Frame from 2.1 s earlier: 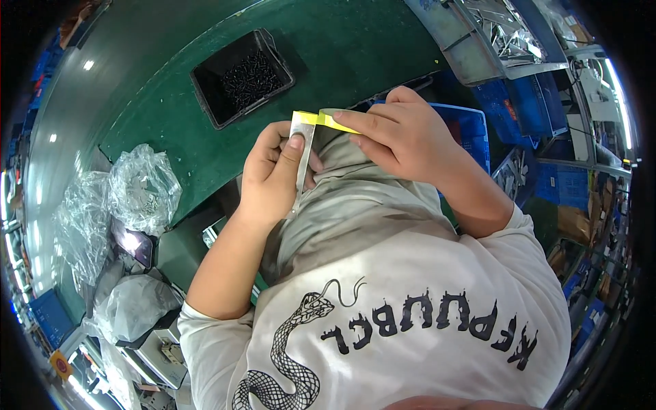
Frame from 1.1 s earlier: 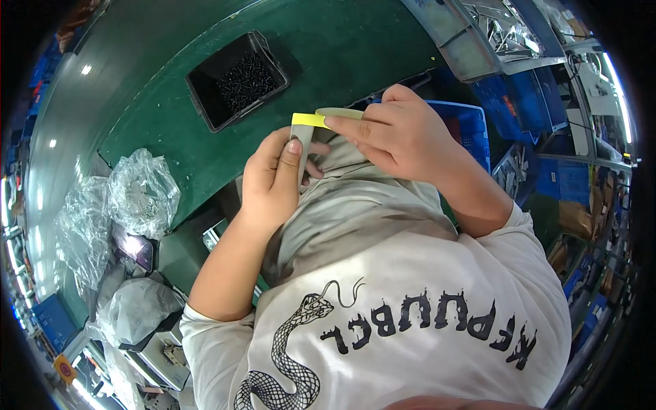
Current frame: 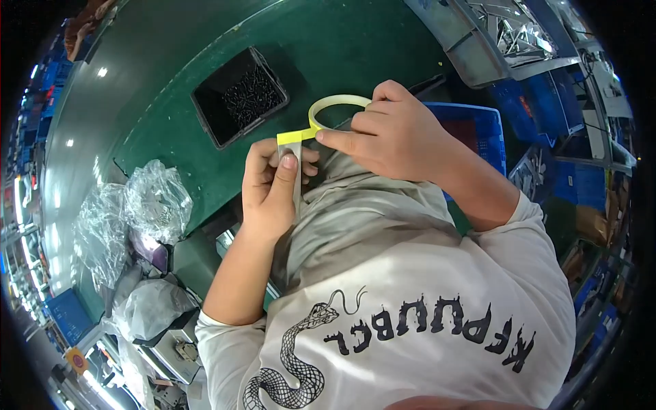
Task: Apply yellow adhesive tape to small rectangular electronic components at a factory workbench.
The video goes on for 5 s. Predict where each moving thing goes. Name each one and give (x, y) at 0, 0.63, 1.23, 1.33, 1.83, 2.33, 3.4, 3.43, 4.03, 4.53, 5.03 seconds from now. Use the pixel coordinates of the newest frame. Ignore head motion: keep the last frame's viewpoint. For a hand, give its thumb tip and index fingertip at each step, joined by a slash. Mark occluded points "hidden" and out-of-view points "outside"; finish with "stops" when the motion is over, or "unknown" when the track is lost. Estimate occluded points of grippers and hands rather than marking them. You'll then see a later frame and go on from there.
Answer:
yellow tape roll: (341, 116) (306, 48) (293, 53) (288, 58) (324, 75) stops
flat silver rectangular strip: (292, 174) (282, 124) (280, 119) (278, 119) (294, 170) (303, 181) (301, 153) (306, 152) hidden hidden hidden
flat silver rectangular strip: hidden hidden hidden hidden hidden hidden hidden hidden hidden (482, 28) outside
left hand: (291, 155)/(291, 145) (253, 70)/(260, 93) (252, 65)/(256, 83) (251, 65)/(255, 80) (280, 170)/(283, 154) (266, 206)/(281, 157) (297, 149)/(286, 135) (302, 153)/(288, 133) (303, 172)/(298, 151) (312, 174)/(308, 161) (326, 175)/(317, 161)
right hand: (353, 145)/(323, 137) (310, 71)/(287, 71) (297, 69)/(277, 68) (299, 70)/(281, 67) (326, 177)/(301, 144) (313, 200)/(313, 198) (306, 176)/(320, 179) (314, 174)/(327, 177) (484, 104)/(485, 100) (497, 21)/(488, 12) outside

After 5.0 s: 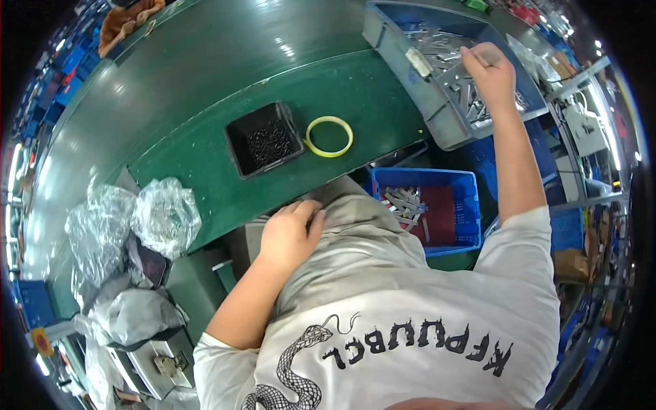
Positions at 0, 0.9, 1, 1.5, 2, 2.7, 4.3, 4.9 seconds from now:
yellow tape roll: (329, 136) (333, 140) (343, 146) (345, 184) (343, 188) (341, 190) (325, 179) (335, 175)
flat silver rectangular strip: (461, 71) (305, 212) (302, 213) (312, 214) (312, 217) (310, 211) hidden hidden
left hand: (323, 218)/(317, 205) (309, 206)/(312, 203) (306, 205)/(311, 201) (312, 207)/(318, 201) (312, 213)/(319, 202) (313, 201)/(322, 210) unknown
right hand: (461, 60)/(470, 63) (340, 165)/(338, 151) (350, 166)/(349, 157) (364, 198)/(362, 194) (360, 202)/(359, 198) (360, 202)/(360, 199) (323, 202)/(326, 197) (332, 201)/(335, 195)

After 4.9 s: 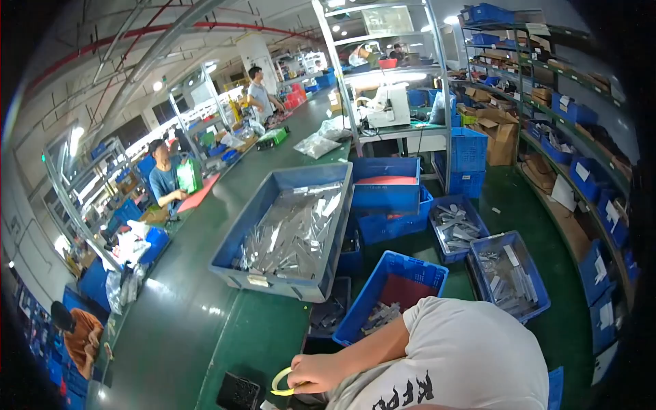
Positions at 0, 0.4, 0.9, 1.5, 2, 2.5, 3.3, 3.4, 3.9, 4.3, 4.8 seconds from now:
yellow tape roll: (286, 381) (294, 388) (293, 390) (294, 389) (296, 391) (294, 398) (291, 391) (291, 392) (295, 389) (292, 390) (285, 391)
flat silver rectangular strip: hidden outside outside outside (295, 409) outside hidden hidden hidden hidden hidden
left hand: (273, 408)/(270, 405) (286, 407)/(286, 407) (290, 407)/(293, 404) (292, 405)/(295, 403) (289, 405)/(302, 408) outside (287, 406)/(277, 406) (290, 407)/(281, 407) (293, 407)/(286, 405) (290, 407)/(282, 406) (283, 409)/(274, 407)
right hand: (298, 394)/(297, 390) (311, 394)/(307, 387) (308, 390)/(305, 387) (308, 389)/(306, 386) (312, 394)/(307, 389) (310, 403)/(310, 398) (304, 399)/(306, 394) (304, 400)/(305, 394) (308, 398)/(308, 392) (305, 400)/(305, 394) (298, 402)/(298, 396)

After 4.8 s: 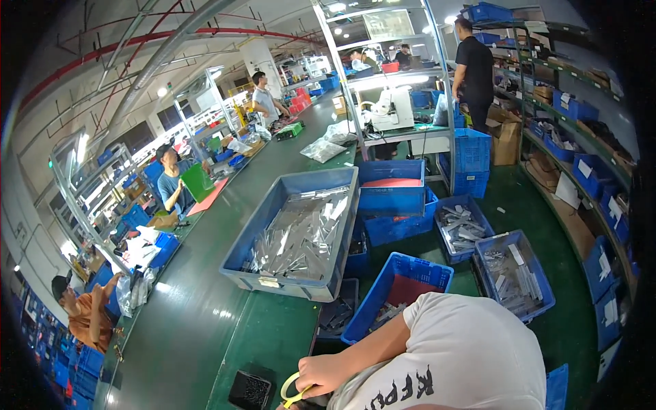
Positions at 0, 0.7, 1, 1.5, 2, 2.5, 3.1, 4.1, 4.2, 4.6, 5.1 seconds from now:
left hand: (293, 406)/(284, 403) (289, 408)/(281, 406) (290, 409)/(284, 406) (294, 408)/(287, 406) (294, 409)/(284, 408) (294, 407)/(285, 404) (298, 409)/(289, 403) (291, 408)/(291, 405) (290, 407)/(290, 405) outside (278, 409)/(285, 408)
right hand: (307, 398)/(308, 392) (304, 401)/(288, 398) (306, 404)/(290, 405) (310, 402)/(294, 404) (308, 405)/(295, 404) (310, 403)/(290, 402) (321, 398)/(294, 400) (316, 392)/(296, 396) (317, 392)/(297, 396) (316, 401)/(297, 401) (311, 401)/(296, 402)

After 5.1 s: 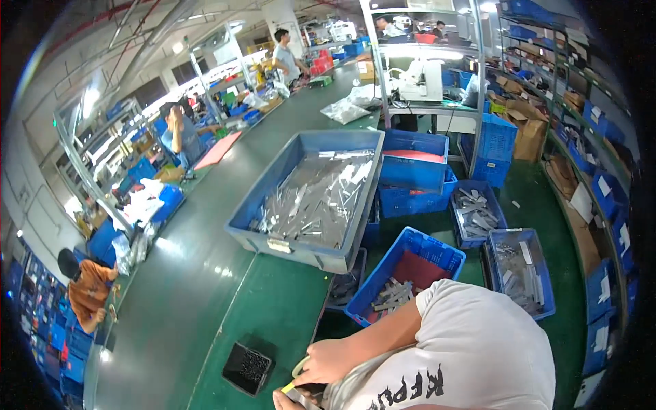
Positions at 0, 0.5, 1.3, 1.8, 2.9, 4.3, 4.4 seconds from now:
yellow tape roll: (303, 368) hidden hidden hidden hidden (316, 361) (316, 363)
left hand: (276, 389)/(282, 385) (279, 389)/(289, 385) (288, 383)/(294, 385) (289, 385)/(293, 386) (287, 386)/(284, 385) (307, 380)/(309, 377) (307, 381)/(309, 378)
right hand: (312, 382)/(296, 381) (306, 383)/(297, 381) (307, 384)/(301, 382) (309, 386)/(302, 383) (310, 386)/(298, 386) (333, 369)/(315, 371) (333, 371)/(315, 373)

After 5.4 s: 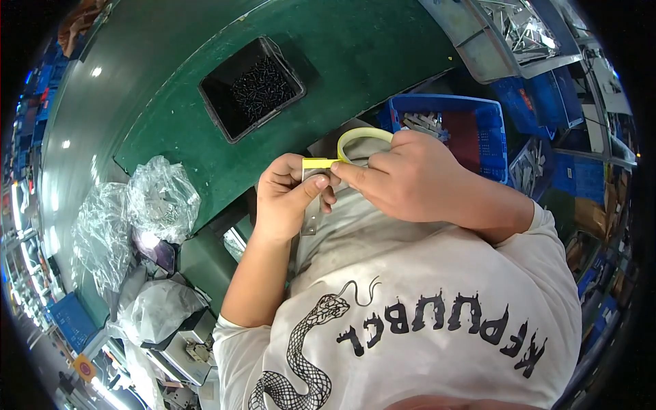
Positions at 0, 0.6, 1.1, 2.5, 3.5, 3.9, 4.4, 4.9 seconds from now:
yellow tape roll: (366, 148) (351, 150) (321, 42) (310, 59) stops
flat silver rectangular strip: (312, 197) (311, 195) (300, 131) (285, 148) (461, 138) hidden hidden hidden
flat silver rectangular strip: hidden hidden hidden hidden hidden hidden outside (444, 42)
left hand: (322, 179)/(312, 169) (307, 162)/(310, 167) (278, 76)/(276, 98) (230, 94)/(250, 95) (336, 178)/(319, 125) (337, 183)/(338, 158) (348, 186)/(350, 167) (327, 164)/(331, 143)
right hand: (368, 185)/(342, 169) (356, 173)/(333, 161) (330, 72)/(306, 68) (310, 149)/(303, 157) (467, 143)/(473, 125) outside outside (498, 41)/(489, 24)

